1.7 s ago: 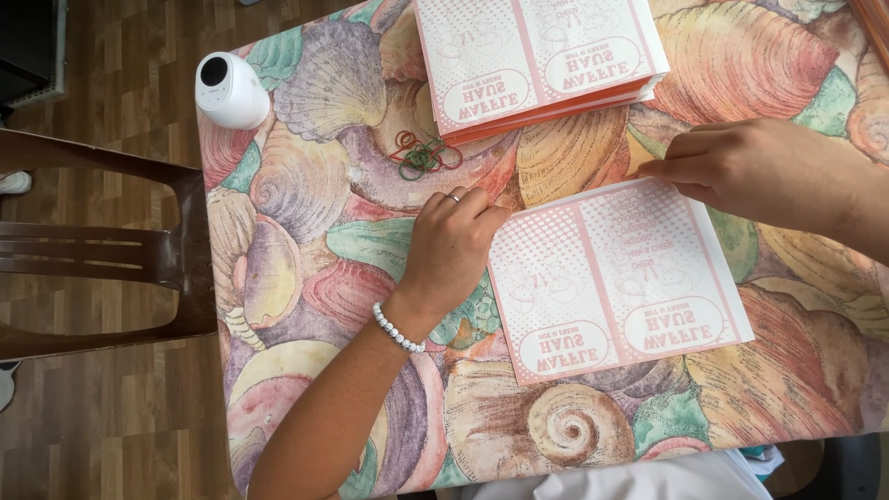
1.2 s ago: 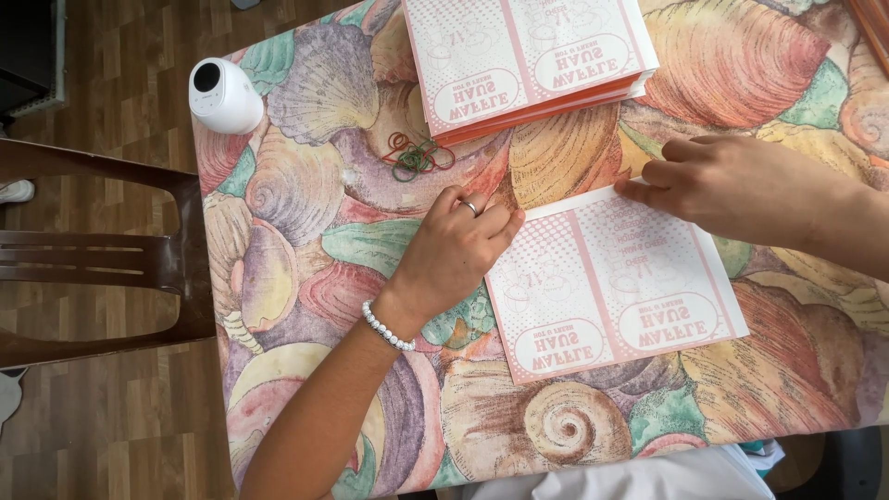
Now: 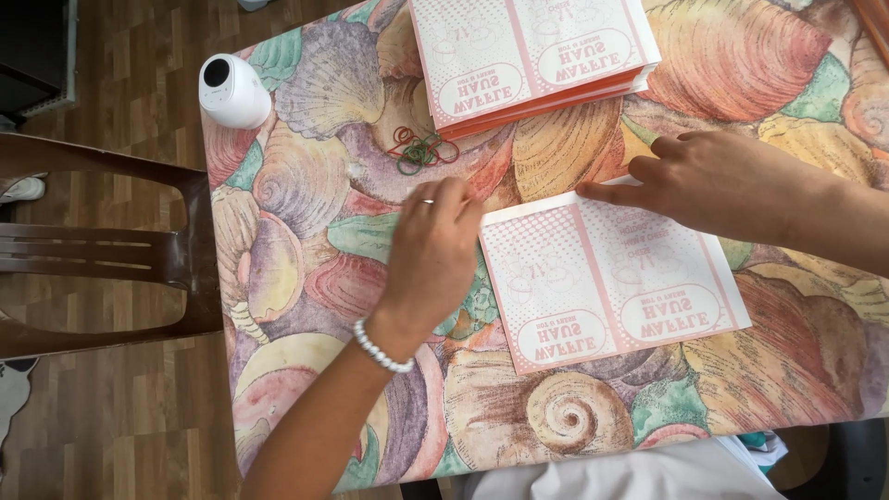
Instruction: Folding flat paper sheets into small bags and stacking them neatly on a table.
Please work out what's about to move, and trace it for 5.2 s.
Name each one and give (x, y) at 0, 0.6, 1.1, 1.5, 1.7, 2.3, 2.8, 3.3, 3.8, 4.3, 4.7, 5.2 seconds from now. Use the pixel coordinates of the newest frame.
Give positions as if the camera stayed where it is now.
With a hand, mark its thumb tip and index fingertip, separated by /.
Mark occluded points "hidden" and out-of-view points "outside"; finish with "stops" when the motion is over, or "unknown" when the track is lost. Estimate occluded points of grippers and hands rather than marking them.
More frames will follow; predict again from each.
white and orange Waffle Haus paper sheet: (608, 275) (610, 273) (612, 272) (611, 270) (612, 267) (610, 271) (607, 269) (607, 264) (632, 165) (559, 177) (574, 185) (574, 279)
left hand: (476, 210)/(475, 209) (543, 240)/(562, 192) (551, 228)/(589, 184) (554, 225)/(590, 181) (550, 227)/(587, 184) (475, 246)/(511, 204) (511, 234)/(502, 232) (589, 232)/(574, 198) (550, 170)/(549, 140) (511, 185)/(517, 158) (522, 213)/(527, 190) (472, 239)/(458, 217)
right hand: (673, 175)/(581, 181) (678, 186)/(625, 174) (678, 184)/(623, 176) (678, 183)/(636, 174) (722, 176)/(676, 169) (667, 189)/(642, 177) (670, 178)/(631, 181) (690, 144)/(667, 145) outside (488, 136)/(491, 65) (467, 116)/(469, 123) (475, 189)/(469, 180)

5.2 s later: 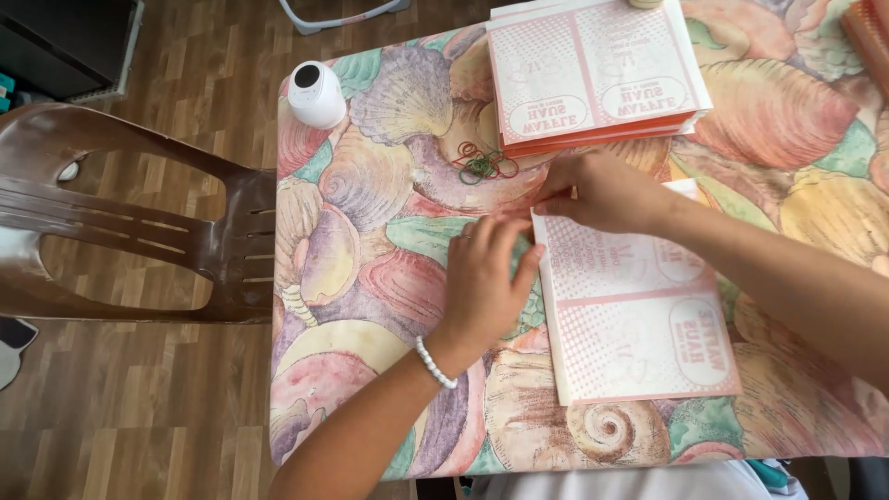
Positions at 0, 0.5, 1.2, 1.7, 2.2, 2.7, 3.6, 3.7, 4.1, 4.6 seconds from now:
left hand: (544, 247)/(529, 228) (555, 267)/(530, 225) (554, 266)/(537, 222) (555, 265)/(530, 222) (553, 265)/(536, 224) (553, 267)/(533, 227) (561, 272)/(571, 218) (561, 273)/(572, 219) (557, 250)/(588, 213) (578, 248)/(597, 204)
right hand: (541, 207)/(535, 199) (536, 214)/(533, 206) (558, 229)/(556, 232) (575, 226)/(578, 232) (575, 227)/(579, 232) (570, 228)/(567, 230) (630, 229)/(602, 220) (629, 227)/(601, 222) (678, 212)/(631, 210) (669, 221)/(625, 208)

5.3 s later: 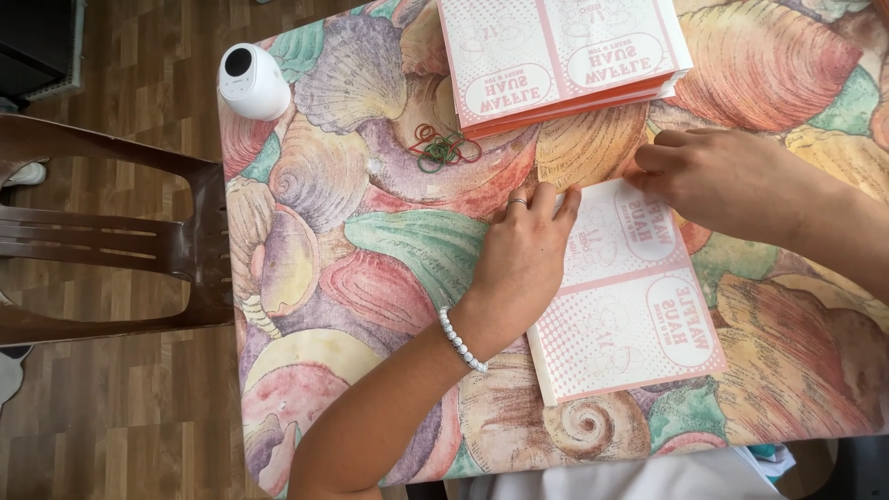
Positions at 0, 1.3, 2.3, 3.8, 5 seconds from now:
white and orange Waffle Haus paper sheet: (617, 282) (624, 229) (654, 198) (604, 232) (575, 223)
left hand: (542, 231)/(572, 191) (549, 187)/(521, 149) (527, 177)/(529, 172) (527, 218)/(540, 193) (501, 214)/(519, 203)
right hand: (673, 186)/(649, 191) (664, 210)/(655, 181) (736, 165)/(724, 155) (630, 263)/(672, 224) (622, 264)/(645, 197)

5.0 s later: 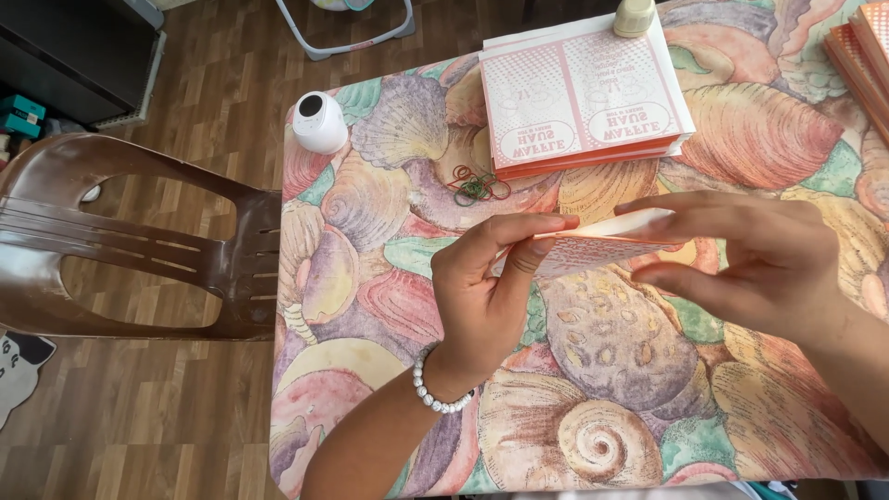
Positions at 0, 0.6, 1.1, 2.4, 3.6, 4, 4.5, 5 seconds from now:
white and orange Waffle Haus paper sheet: (600, 247) (601, 239) (624, 283) (642, 297) (634, 316) stops
left hand: (543, 233)/(558, 226) (577, 280)/(590, 267) (571, 257)/(578, 245) (596, 267)/(592, 225) (540, 245)/(546, 249) (541, 246)/(541, 255) (542, 258)/(541, 267) (536, 250)/(528, 263)
right hand: (638, 287)/(657, 232) (674, 266)/(670, 248) (660, 266)/(655, 242) (669, 260)/(658, 242) (597, 247)/(593, 248) stops

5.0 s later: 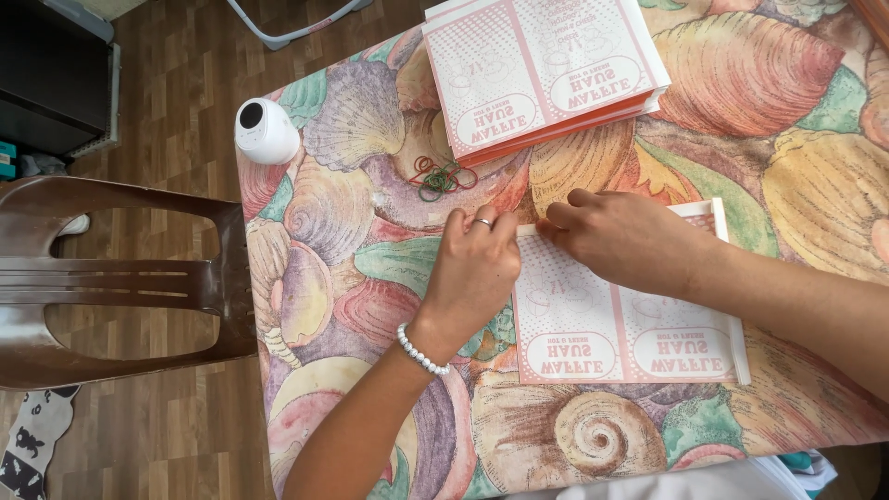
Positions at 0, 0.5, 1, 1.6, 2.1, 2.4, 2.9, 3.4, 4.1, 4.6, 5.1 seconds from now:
white and orange Waffle Haus paper sheet: (625, 296) (625, 297) (623, 300) (622, 298) (662, 173) (627, 164) (652, 209) (644, 221) (581, 243) (599, 216) (583, 259)
left hand: (508, 241)/(502, 254) (530, 261)/(542, 228) (533, 253)/(554, 228) (588, 248)/(577, 222) (560, 199)/(555, 183) (550, 214)/(530, 172) (535, 206)/(544, 201) (533, 210)/(518, 184) (562, 312)/(471, 154) (516, 245)/(499, 201) (515, 245)/(510, 227)
right hand: (576, 234)/(567, 236) (593, 235)/(584, 234) (606, 235)/(599, 232) (646, 232)/(625, 187) outside/(709, 112) (694, 187)/(676, 138) (714, 186)/(707, 166) (728, 168)/(709, 165) (603, 249)/(583, 163) (612, 224)/(619, 182) (644, 257)/(657, 227)

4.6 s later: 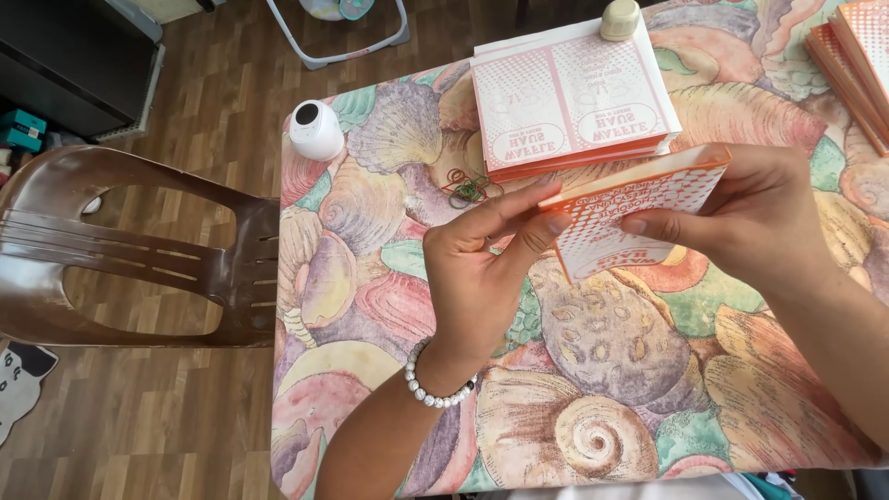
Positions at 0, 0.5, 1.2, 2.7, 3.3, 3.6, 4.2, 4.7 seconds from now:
white and orange Waffle Haus paper sheet: (628, 211) (615, 239) (601, 276) (610, 262) (641, 242) (641, 240) (644, 249) (646, 249)
left hand: (562, 221)/(551, 186) (563, 219)/(562, 203) (557, 239)/(554, 228) (539, 220)/(536, 219) (554, 236)/(547, 237) (585, 274)/(595, 233) stops
right hand: (634, 226)/(643, 192) (664, 245)/(676, 221) (682, 302)/(670, 249) (557, 234)/(567, 202) (600, 296)/(619, 297) (613, 298)/(604, 294) (729, 305)/(681, 285) (731, 315)/(710, 285)

